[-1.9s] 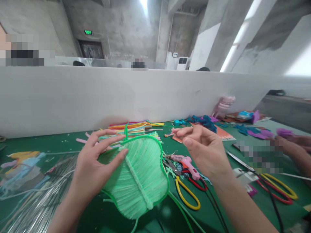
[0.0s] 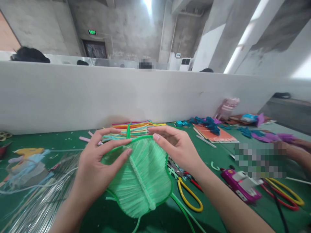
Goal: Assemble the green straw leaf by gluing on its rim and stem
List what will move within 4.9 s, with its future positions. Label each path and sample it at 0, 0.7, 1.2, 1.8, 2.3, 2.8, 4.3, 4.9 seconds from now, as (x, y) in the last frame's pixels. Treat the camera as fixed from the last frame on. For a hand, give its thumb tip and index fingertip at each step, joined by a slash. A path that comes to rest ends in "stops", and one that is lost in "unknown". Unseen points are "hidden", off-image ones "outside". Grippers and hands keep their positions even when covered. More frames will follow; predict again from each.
left hand: (128, 148)/(130, 141) (127, 149)/(127, 144) (127, 148)/(129, 144) (128, 147)/(129, 146) stops
right hand: (152, 136)/(147, 132) (144, 148)/(130, 130) (142, 150)/(126, 132) (148, 146)/(139, 122) (143, 147)/(134, 123) (143, 148)/(138, 143) (143, 140)/(140, 139) (171, 137)/(177, 141)

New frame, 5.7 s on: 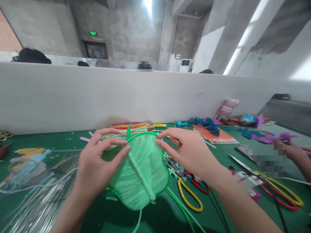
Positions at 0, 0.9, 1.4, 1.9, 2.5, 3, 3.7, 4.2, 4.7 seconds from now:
right hand: (156, 142)/(161, 143) (185, 120)/(178, 129) (156, 133)/(152, 132) (172, 144)/(167, 145) (156, 135)/(152, 130) (153, 142)/(149, 137) (144, 132)/(143, 133) (147, 132)/(147, 134) (153, 133)/(150, 135)

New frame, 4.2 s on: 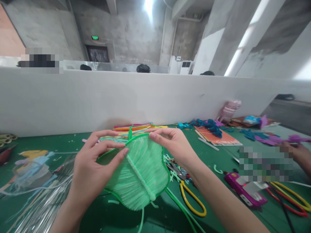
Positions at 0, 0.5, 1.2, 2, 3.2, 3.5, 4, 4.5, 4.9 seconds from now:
green straw leaf with dark green rim: (137, 171) (136, 170) (141, 173) (139, 173) (114, 169) (118, 170) (128, 163) stops
left hand: (125, 147)/(124, 146) (124, 147)/(123, 146) (128, 149)/(126, 148) (127, 153)/(126, 151) (105, 147)/(90, 122) (109, 147)/(94, 122) (109, 143)/(96, 121) (115, 146)/(102, 124) (104, 141)/(108, 145)
right hand: (149, 135)/(148, 137) (154, 135)/(151, 137) (153, 135)/(152, 139) (140, 146)/(139, 140) (117, 147)/(121, 144) (119, 149)/(123, 143) (130, 145)/(132, 136) (127, 141)/(129, 139) (120, 137)/(124, 140)

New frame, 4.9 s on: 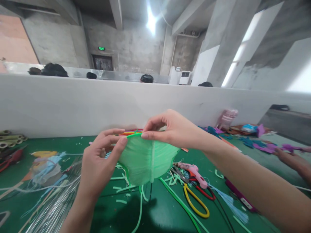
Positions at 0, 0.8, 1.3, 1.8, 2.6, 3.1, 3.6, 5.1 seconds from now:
green straw leaf with dark green rim: (148, 157) (145, 155) (142, 150) (140, 149) hidden hidden (141, 160) (137, 164)
left hand: (128, 139)/(130, 143) (133, 154)/(133, 160) (131, 152)/(121, 166) (128, 153)/(122, 165) unknown
right hand: (141, 136)/(142, 139) (135, 132)/(136, 134) (163, 108)/(163, 104) (161, 167)/(161, 163) (247, 158)/(237, 179) (289, 165)/(273, 186) (167, 158)/(161, 160) (163, 167)/(159, 165)

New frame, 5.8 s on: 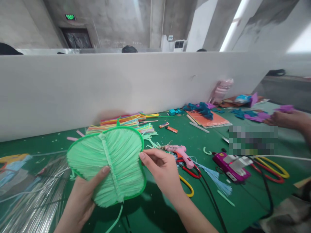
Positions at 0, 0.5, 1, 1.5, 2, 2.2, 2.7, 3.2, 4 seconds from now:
green straw leaf with dark green rim: (110, 164) (112, 167) (112, 171) (111, 177) (110, 179) (112, 180) (114, 183) (111, 183) (73, 204)
left hand: (111, 164)/(100, 151) (113, 165)/(102, 152) (111, 167)/(103, 156) (107, 173)/(101, 156) (107, 174)/(103, 157) (108, 174)/(102, 157) (110, 176)/(102, 156) (108, 176)/(104, 158) (62, 216)/(89, 194)
right hand: (140, 154)/(138, 155) (141, 152)/(142, 159) (144, 144)/(143, 136) (135, 137)/(136, 143) (132, 143)/(133, 144) (131, 137)/(132, 145) (126, 133)/(130, 146) (127, 135)/(132, 147) (126, 155)/(119, 158)

